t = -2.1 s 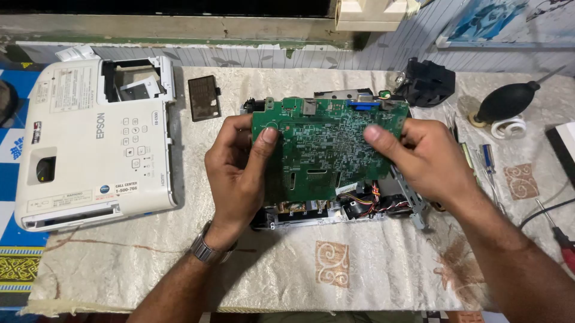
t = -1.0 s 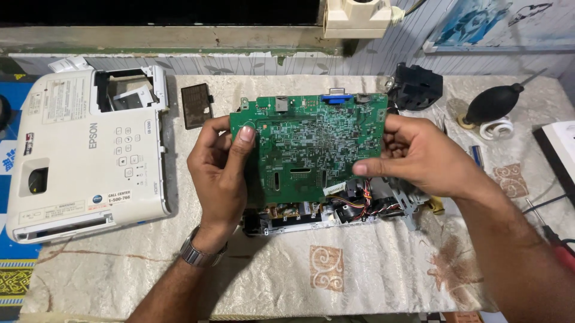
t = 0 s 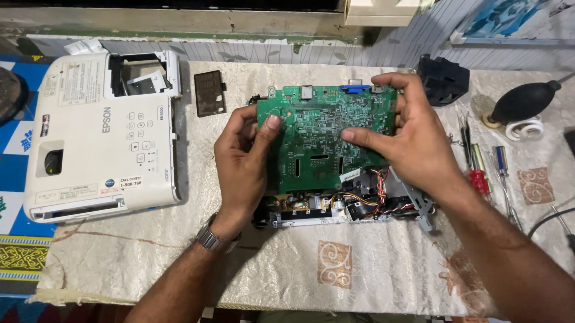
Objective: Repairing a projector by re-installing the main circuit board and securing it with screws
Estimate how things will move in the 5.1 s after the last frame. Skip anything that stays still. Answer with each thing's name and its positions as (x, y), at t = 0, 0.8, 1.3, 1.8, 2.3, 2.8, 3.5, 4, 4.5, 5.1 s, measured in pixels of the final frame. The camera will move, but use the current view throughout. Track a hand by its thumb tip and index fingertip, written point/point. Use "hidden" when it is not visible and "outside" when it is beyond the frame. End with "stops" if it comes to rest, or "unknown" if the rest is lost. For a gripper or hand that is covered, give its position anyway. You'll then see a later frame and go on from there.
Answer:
green main circuit board: (326, 137) (332, 134) (322, 137) (319, 137) (320, 137) (321, 135) (322, 140) (325, 142) (322, 139) (335, 98)
left hand: (275, 121)/(273, 115) (292, 130)/(282, 103) (300, 137)/(268, 110) (273, 122)/(264, 112) (260, 119)/(263, 115) (253, 118)/(262, 112) (259, 118)/(264, 116) (260, 121)/(267, 119) (251, 118)/(257, 117) (205, 113)/(250, 78)
right hand: (347, 135)/(375, 84) (359, 118)/(378, 82) (354, 121)/(372, 82) (361, 119)/(370, 83) (363, 118)/(370, 83) (369, 114)/(370, 80) (383, 100)/(375, 91) (383, 98)/(380, 93) (377, 109)/(382, 87) (428, 126)/(407, 119)

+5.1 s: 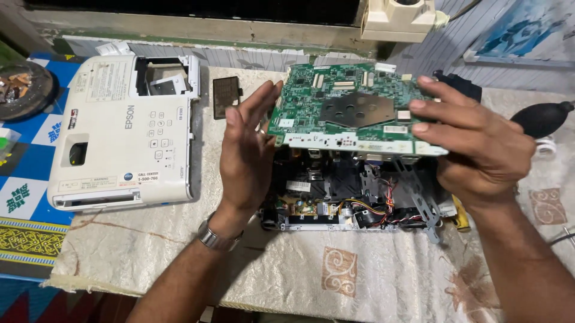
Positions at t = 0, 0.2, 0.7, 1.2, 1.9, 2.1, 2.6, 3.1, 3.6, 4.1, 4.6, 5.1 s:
green main circuit board: (352, 108) (345, 113) (317, 95) (321, 95) (334, 106) (334, 106) (337, 109) (346, 126) (343, 124) (336, 113) (340, 116) (317, 97)
left hand: (230, 115)/(271, 85) (277, 119)/(274, 95) (284, 128)/(245, 101) (292, 131)/(270, 100) (301, 137)/(286, 100) (300, 137)/(289, 107) (304, 139)/(290, 102) (303, 152)/(300, 129) (305, 149)/(300, 119) (301, 138)/(293, 109) (304, 139)/(293, 133) (283, 128)/(247, 100)
right hand: (440, 139)/(420, 131) (420, 137)/(400, 129) (404, 102)/(405, 79) (337, 157)/(352, 111) (348, 146)/(405, 79) (348, 145)/(403, 79) (353, 148)/(370, 110) (357, 139)/(408, 127) (353, 140)/(381, 123) (350, 144)/(377, 112) (348, 145)/(374, 123) (366, 138)/(411, 84)

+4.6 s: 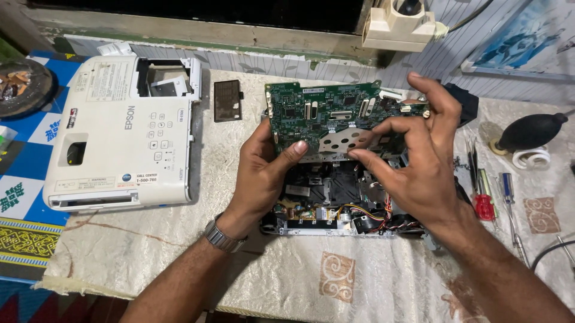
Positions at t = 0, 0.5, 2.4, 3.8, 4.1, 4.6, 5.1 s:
green main circuit board: (341, 121) (318, 102) (307, 88) (328, 91) (328, 89) (325, 86) (323, 84)
perforated metal port bracket: (429, 240) (429, 240) (395, 152) (363, 134) (355, 136) stops
left hand: (306, 143)/(294, 137) (285, 132)/(248, 104) (264, 117)/(255, 89) (280, 141)/(271, 87) (272, 142)/(267, 88) (263, 144)/(272, 91) (263, 146)/(264, 86)
right hand: (349, 150)/(375, 129) (367, 143)/(412, 92) (438, 102)/(414, 94) (381, 127)/(372, 144) (379, 129)/(372, 141) (381, 131)/(369, 136) (380, 129)/(367, 135)

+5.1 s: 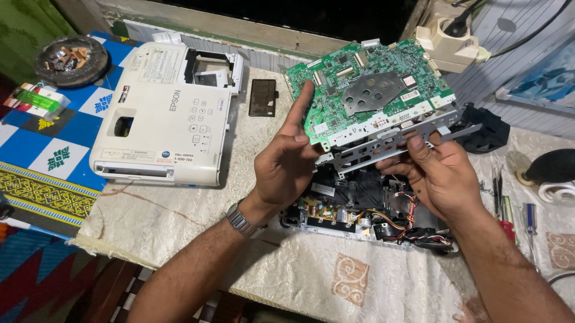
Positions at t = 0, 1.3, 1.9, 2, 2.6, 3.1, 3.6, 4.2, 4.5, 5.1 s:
green main circuit board: (369, 91) (382, 98) (389, 99) (389, 100) (393, 103) (393, 101) (398, 92) stops
perforated metal port bracket: (394, 144) (401, 137) (408, 138) (408, 139) (410, 142) (414, 143) (423, 139) stops
left hand: (305, 140)/(311, 86) (336, 145)/(332, 92) (341, 148)/(347, 106) (342, 149)/(350, 110) (343, 150)/(358, 126) (347, 152)/(366, 138) (349, 154)/(359, 125) (351, 155)/(365, 130) stops
right hand: (413, 142)/(399, 146) (425, 133)/(413, 129) (431, 132)/(422, 131) (431, 133)/(427, 130) (433, 135)/(436, 129) (439, 137)/(443, 138) (441, 137)/(450, 110) (438, 141)/(457, 111) (436, 140)/(453, 113) (436, 138)/(444, 110)

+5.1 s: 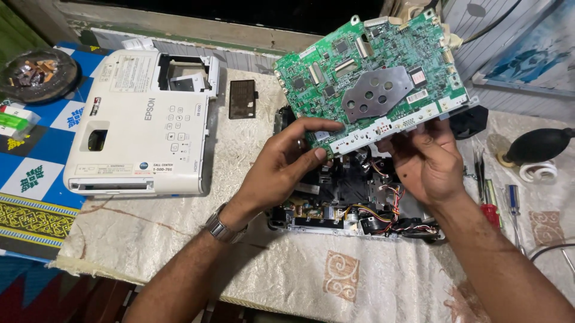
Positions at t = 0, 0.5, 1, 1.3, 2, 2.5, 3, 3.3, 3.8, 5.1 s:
green main circuit board: (370, 85) (368, 93) (375, 100) (369, 98) (365, 92) (359, 97) (367, 87) (371, 81) (374, 76) (360, 76)
perforated metal port bracket: (404, 131) (395, 135) (390, 146) (386, 142) (390, 140) (382, 145) (381, 140) (380, 137) (379, 132) (363, 135)
left hand: (325, 151)/(337, 127) (323, 154)/(333, 125) (326, 158)/(339, 130) (325, 152)/(338, 129) (323, 151)/(335, 132) (323, 153)/(334, 137) (322, 146)/(320, 121) (315, 140)/(305, 115) (322, 143)/(311, 122) (308, 132)/(302, 136)
right hand: (413, 129)/(419, 100) (425, 128)/(413, 110) (457, 116)/(437, 100) (446, 122)/(445, 93) (460, 130)/(449, 98) (446, 123)/(444, 103) (449, 111)/(450, 94) (449, 107)/(448, 93) (446, 105)/(449, 91) (427, 117)/(430, 102)

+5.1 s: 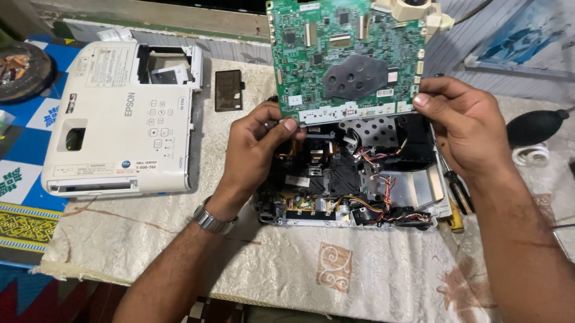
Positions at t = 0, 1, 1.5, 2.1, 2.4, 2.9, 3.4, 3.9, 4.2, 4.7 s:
green main circuit board: (347, 61) (339, 84) (349, 78) (352, 70) (351, 70) (352, 67) (345, 85) (343, 84) (340, 85) (333, 81)
perforated metal port bracket: (352, 124) (357, 138) (360, 131) (359, 125) (356, 127) (356, 125) (360, 134) (369, 129) (360, 129) (351, 129)
left hand: (294, 123)/(288, 127) (294, 117)/(289, 135) (297, 120)/(287, 134) (291, 125)/(293, 122) (294, 127)/(293, 128) (304, 133)/(291, 130) (309, 133)/(302, 140) (306, 137)/(311, 128) (304, 136)/(308, 124) (302, 135)/(302, 131)
right hand: (418, 103)/(420, 87) (412, 112)/(411, 99) (418, 105)/(416, 92) (424, 102)/(424, 89) (423, 104)/(424, 90) (421, 104)/(424, 89) (415, 104)/(414, 92) (443, 91)/(437, 89) (489, 145)/(473, 147) (497, 158)/(482, 161)

